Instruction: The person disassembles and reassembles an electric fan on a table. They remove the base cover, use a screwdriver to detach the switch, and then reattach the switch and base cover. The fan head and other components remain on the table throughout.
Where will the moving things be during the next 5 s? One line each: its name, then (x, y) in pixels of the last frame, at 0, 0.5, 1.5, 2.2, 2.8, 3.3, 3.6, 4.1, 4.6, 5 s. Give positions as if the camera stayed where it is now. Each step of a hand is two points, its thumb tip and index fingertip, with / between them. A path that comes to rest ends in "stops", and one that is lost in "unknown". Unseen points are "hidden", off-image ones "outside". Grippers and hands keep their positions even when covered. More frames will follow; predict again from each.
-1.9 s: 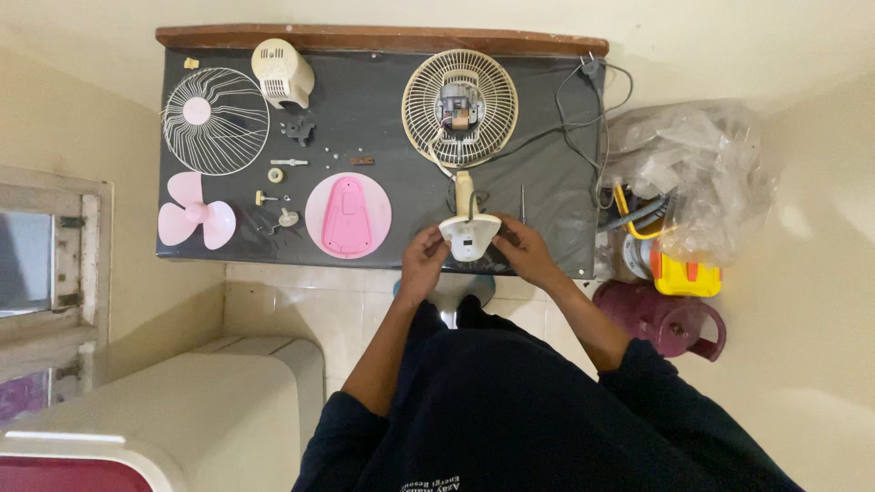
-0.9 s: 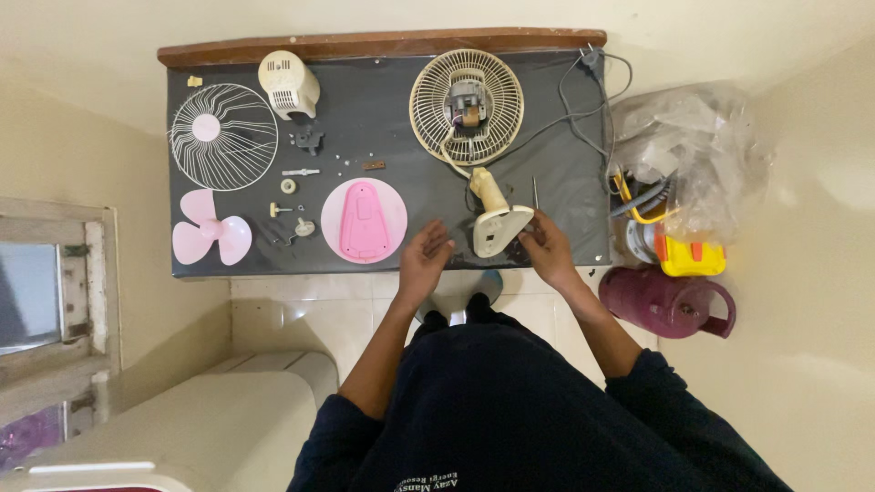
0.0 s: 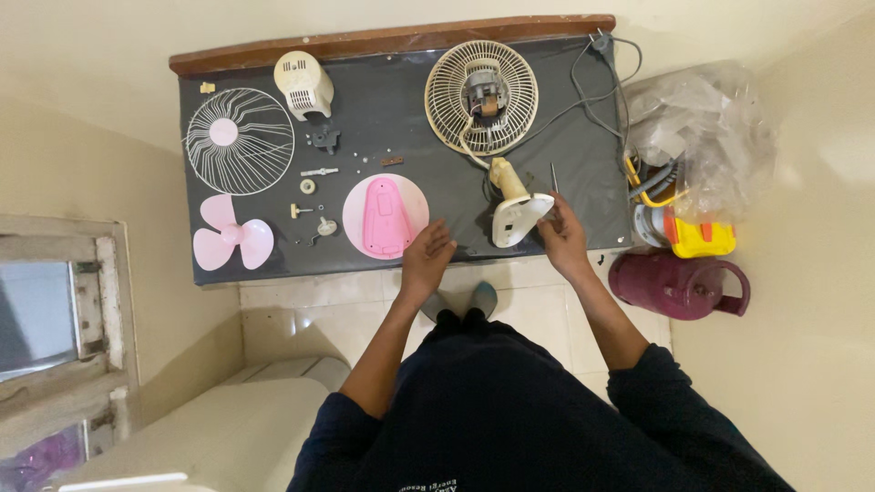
cream plastic fan stand: (517, 209) (523, 210) (510, 211) (503, 209) (499, 206) (488, 208) (494, 208) (507, 212) (505, 212) (515, 210)
left hand: (453, 245)/(442, 221) (459, 248)/(446, 223) (452, 250)/(439, 227) (442, 250)/(431, 228) (423, 209)/(413, 188) (438, 224)/(430, 207) (442, 228)/(434, 208) (440, 227)/(432, 208) (421, 205)/(414, 188) (424, 202)/(417, 185)
right hand: (543, 224)/(551, 194) (546, 220)/(557, 189) (541, 216)/(539, 199) (534, 203)/(531, 193) (529, 203)/(526, 189) (512, 206)/(508, 191) (522, 204)/(520, 189) (530, 210)/(538, 198) (529, 208)/(535, 196) (536, 211)/(552, 191)

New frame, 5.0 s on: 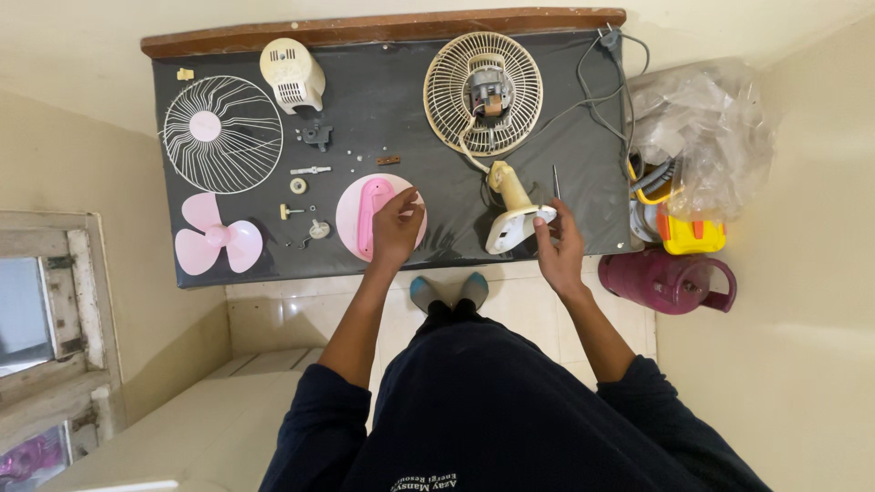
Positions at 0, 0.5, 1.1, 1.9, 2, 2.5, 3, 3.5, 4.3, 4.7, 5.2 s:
cream plastic fan stand: (515, 217) (516, 217) (500, 216) (488, 213) (487, 212) (486, 213) (483, 213) (488, 201) (496, 187) stops
small brown switch: (388, 160) (388, 160) (392, 159) (393, 155) (393, 154) (396, 156) (392, 163) (412, 186) (458, 203) (464, 202) (471, 194)
left hand: (421, 207)/(414, 188) (407, 202)/(400, 183) (388, 166)/(386, 156) (391, 162)/(393, 156) (390, 160)/(396, 152) (391, 163)/(395, 155) (392, 167)/(391, 157) (419, 190)/(414, 178) (462, 210)/(457, 200) (470, 208)/(465, 199) (477, 199)/(471, 192)
right hand: (538, 220)/(555, 198) (549, 219)/(557, 199) (533, 216)/(532, 204) (517, 217)/(515, 204) (517, 215)/(514, 199) (514, 217)/(508, 204) (512, 210)/(504, 203) (515, 182)/(507, 181) (525, 156)/(513, 169) stops

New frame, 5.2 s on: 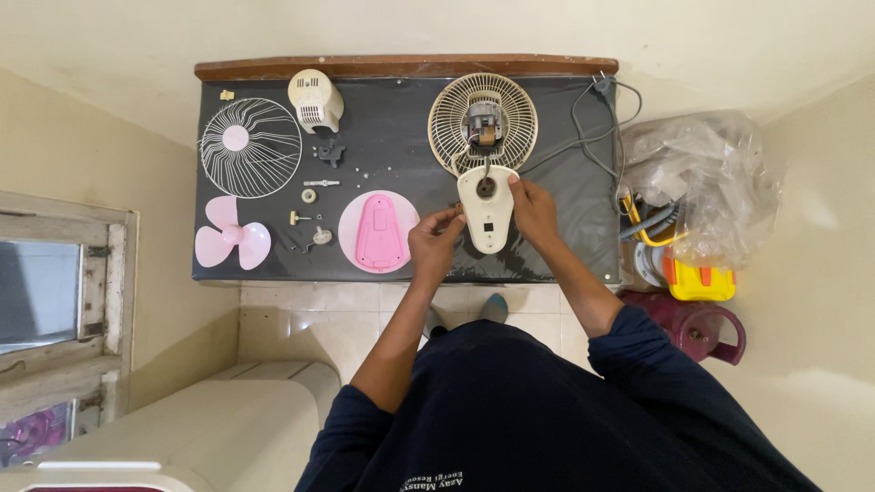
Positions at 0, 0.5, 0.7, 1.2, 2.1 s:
small brown switch: (458, 213) (462, 208) (460, 207) (471, 217) (486, 221)
left hand: (463, 218)/(458, 211) (465, 214)/(463, 206) (464, 212)/(463, 204) (473, 225)/(474, 211) (491, 223)/(489, 217)

